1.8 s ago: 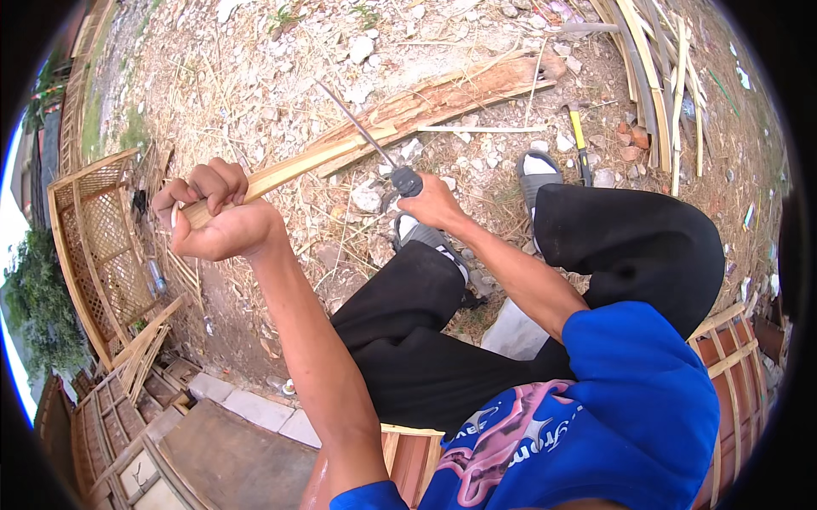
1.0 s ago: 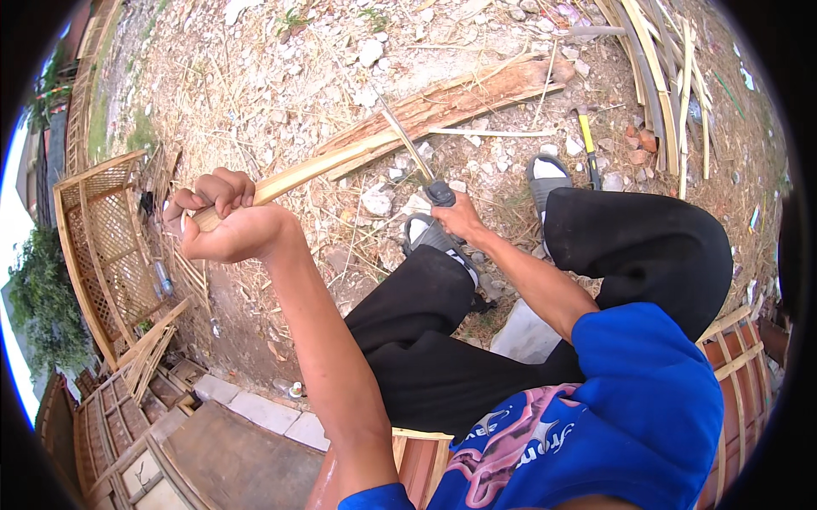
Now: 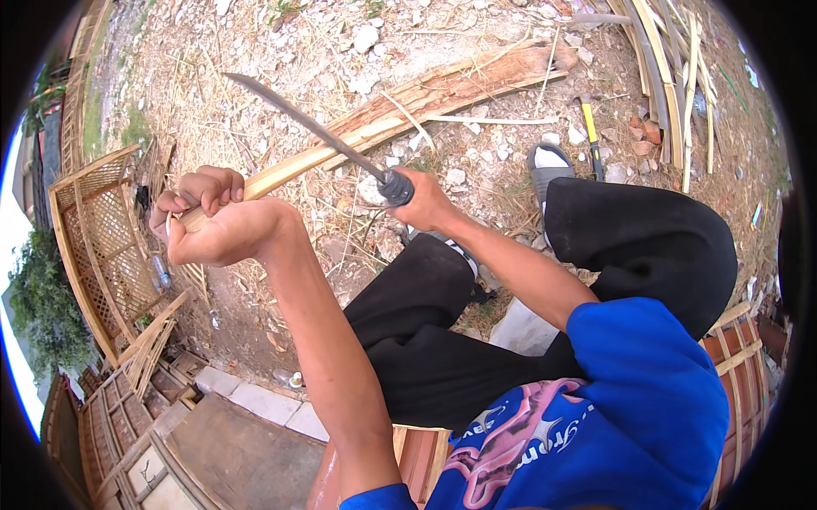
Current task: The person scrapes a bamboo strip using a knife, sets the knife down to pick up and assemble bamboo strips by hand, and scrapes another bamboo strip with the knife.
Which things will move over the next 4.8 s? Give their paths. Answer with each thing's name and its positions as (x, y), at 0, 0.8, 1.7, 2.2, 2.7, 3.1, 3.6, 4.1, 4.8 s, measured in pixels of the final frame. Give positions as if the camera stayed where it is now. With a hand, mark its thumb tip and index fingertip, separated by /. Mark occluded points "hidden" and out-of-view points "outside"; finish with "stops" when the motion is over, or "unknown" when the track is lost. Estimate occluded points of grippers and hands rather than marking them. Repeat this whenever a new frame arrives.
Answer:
long knife with black wrapped handle: (334, 143) (400, 140) (417, 150) (303, 160) (433, 159) (329, 114) (288, 148) (318, 123) (361, 123)
flat bamboo strip: (294, 167) (300, 163) (295, 157) (290, 163) (297, 155) (290, 161) (281, 165) (307, 147) (307, 147)
left hand: (163, 221)/(178, 200) (164, 218)/(179, 200) (151, 221)/(167, 206) (156, 214)/(175, 195) (161, 207)/(184, 182) (150, 212)/(188, 219) (159, 199)/(197, 219) (176, 173)/(218, 196) (173, 176)/(213, 197)
right hand: (390, 207)/(391, 190) (426, 194)/(425, 182) (446, 209)/(449, 199) (365, 224)/(366, 201) (439, 190)/(443, 184) (390, 165)/(380, 142) (365, 208)/(358, 181) (388, 191)/(389, 173) (405, 181)/(401, 166)

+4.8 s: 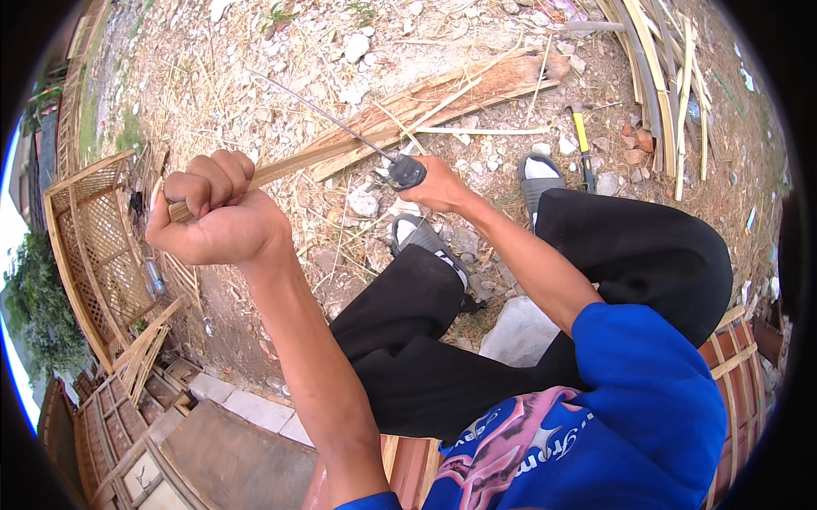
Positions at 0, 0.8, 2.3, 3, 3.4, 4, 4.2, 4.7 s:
long knife with black wrapped handle: (351, 133) (263, 155) (383, 142) (426, 137) (413, 179) (418, 183) (432, 188) (432, 188)
flat bamboo strip: (291, 164) (269, 175) (280, 162) (179, 223) (174, 261) (182, 265) (185, 258) (203, 244)
bunch of thin bamboo shavings: (485, 131) (485, 131) (485, 131) (485, 131) (485, 131) (485, 131) (485, 131) (476, 92)
left hand: (161, 196)/(199, 216) (156, 207)/(194, 222) (142, 197)/(186, 209) (110, 398)/(135, 395) (146, 451)/(164, 443) (149, 455)/(167, 450) (143, 450)/(164, 447) (141, 451)/(162, 451)
right hand: (395, 191)/(391, 175) (358, 218)/(352, 190) (426, 197)/(425, 182) (456, 195)/(460, 177) (461, 204)/(462, 183) (468, 197)/(460, 159) (480, 134)/(492, 86) (478, 118)/(453, 80)

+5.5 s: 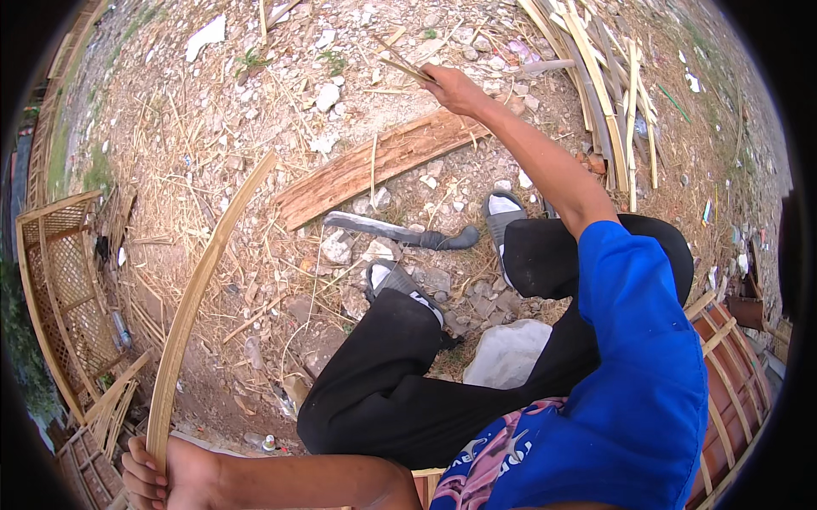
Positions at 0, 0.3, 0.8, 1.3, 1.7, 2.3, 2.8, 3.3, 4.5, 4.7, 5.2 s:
flat bamboo strip: (198, 287) (198, 285) (207, 286) (207, 286) (251, 310) (372, 229) (412, 344) (297, 416) (370, 212) (372, 213) (386, 215)
flat bamboo strip: hidden hidden hidden hidden hidden (581, 95) (600, 54) (569, 30) (367, 153) stops
bunch of thin bamboo shavings: (411, 66) (440, 29) hidden hidden hidden hidden hidden hidden hidden hidden hidden
left hand: (138, 505)/(160, 502) (138, 506)/(160, 501) (135, 498)/(164, 499) (137, 495)/(166, 496) (121, 450)/(154, 447) (144, 343)/(172, 340) (142, 345)/(180, 340) (155, 313)/(183, 297) (313, 120)/(288, 83) (321, 125)/(292, 87) (317, 123)/(282, 89)
right hand: (422, 82)/(424, 76) outside (391, 167)/(387, 155) (372, 161)/(369, 151) (504, 71)/(493, 55) (592, 158)/(606, 151) (646, 106)/(635, 110) (675, 46)/(624, 45) (324, 137)/(324, 114) (326, 147)/(322, 121) (320, 142)/(325, 111)

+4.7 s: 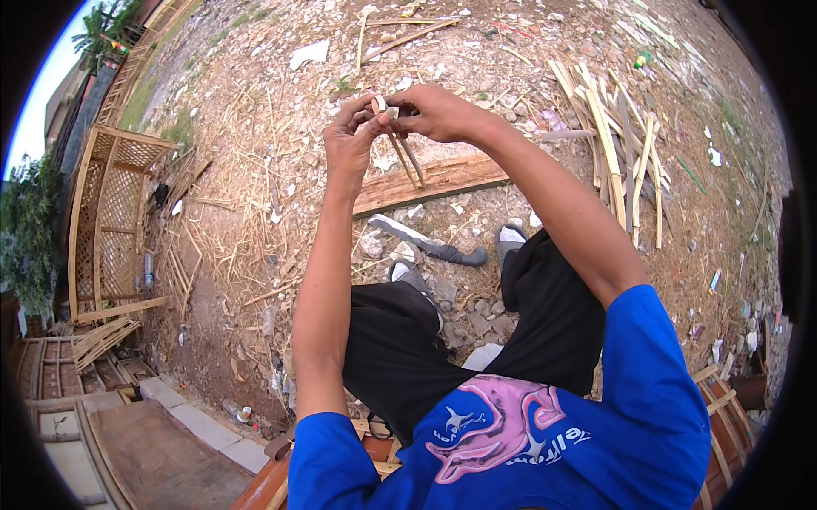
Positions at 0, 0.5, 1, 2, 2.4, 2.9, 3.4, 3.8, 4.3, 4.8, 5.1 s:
flat bamboo strip: (400, 152) (401, 149) (399, 146) (369, 151) (280, 161) (303, 198) (321, 195) (350, 240) stops
flat bamboo strip: (410, 152) (411, 149) (415, 146) (462, 128) (462, 128) (462, 128) (462, 127) (457, 127) (425, 148) (373, 160) (362, 161)
left hand: (387, 113)/(377, 94) (385, 110)/(372, 92) (382, 113)/(371, 95) (331, 128)/(301, 116) (237, 141)/(220, 144) (242, 145)/(264, 147) (194, 176)/(235, 174) (264, 147)/(281, 157) (357, 150)/(335, 127) (341, 123)/(333, 116) (287, 132)/(309, 130)
right hand: (386, 126)/(387, 117) (384, 122)/(390, 112) (393, 124)/(402, 113) (469, 98)/(492, 100) (474, 94)/(496, 100) (473, 95)/(484, 94) (474, 97)/(495, 101) (469, 98)/(482, 94) (413, 133)/(428, 127) (448, 186)/(451, 174) (473, 265)/(471, 247)

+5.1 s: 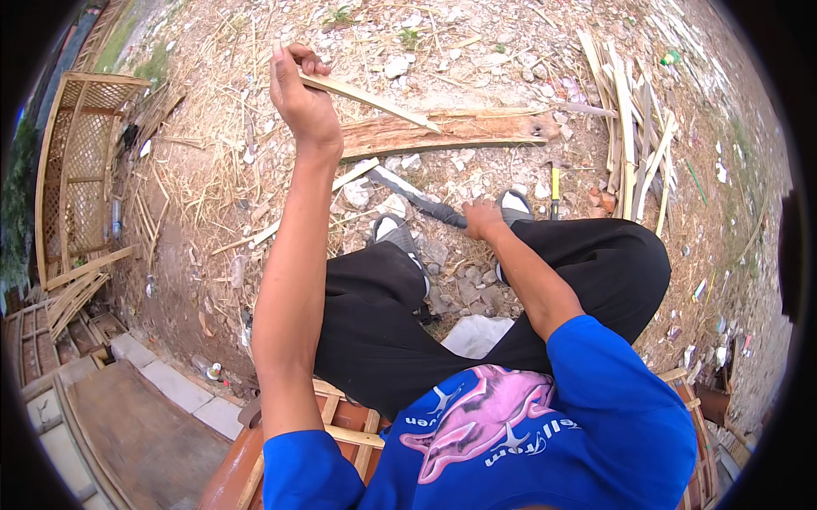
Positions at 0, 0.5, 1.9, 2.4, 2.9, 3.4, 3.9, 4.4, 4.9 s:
long knife with black wrapped handle: (421, 201) (420, 205) (362, 108) (389, 126) (378, 124) (389, 117) (434, 150) (440, 152) (416, 136)
flat bamboo strip: (368, 99) (361, 90) (404, 100) (401, 99) (392, 100) (387, 101) (410, 94) stops
left hand: (275, 55)/(304, 54) (290, 50)/(290, 38) (305, 47)/(315, 48) (291, 45)/(303, 46) (274, 51)/(282, 52) (263, 58)/(267, 55) (299, 39)/(304, 38) (278, 56)/(284, 53) (295, 42)/(299, 40)
right hand: (469, 228)/(469, 208) (459, 237)/(461, 217) (405, 210)/(411, 191) (423, 208)/(425, 191) (423, 202)/(425, 186) (417, 199)/(419, 185) (450, 209)/(450, 207) (450, 211)/(452, 202) (434, 201)/(438, 192)

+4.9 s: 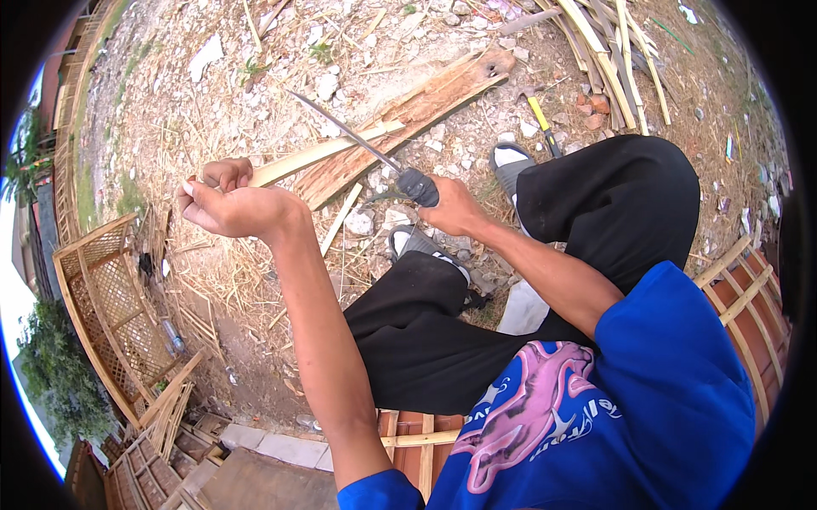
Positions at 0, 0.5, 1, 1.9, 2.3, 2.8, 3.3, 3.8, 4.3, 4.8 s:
long knife with black wrapped handle: (373, 150) (406, 149) (303, 165) (314, 147) (319, 162) (431, 147) (277, 155) (253, 183) (259, 166) (349, 129)
left hand: (187, 185)/(190, 176) (192, 193)/(199, 183) (183, 193)/(187, 181) (191, 180)/(224, 166) (184, 205)/(223, 197) (198, 183)/(234, 178) (194, 176)/(227, 174) (191, 198)/(221, 184) (191, 197)/(216, 183) (200, 173)/(225, 164)
right hand: (420, 209)/(421, 195) (456, 205)/(456, 198) (399, 222)/(391, 200) (384, 213)/(381, 195) (391, 225)/(385, 205) (457, 199)/(463, 193) (373, 221)/(365, 199) (363, 232)/(354, 208) (363, 223)/(360, 202) (403, 194)/(406, 185)

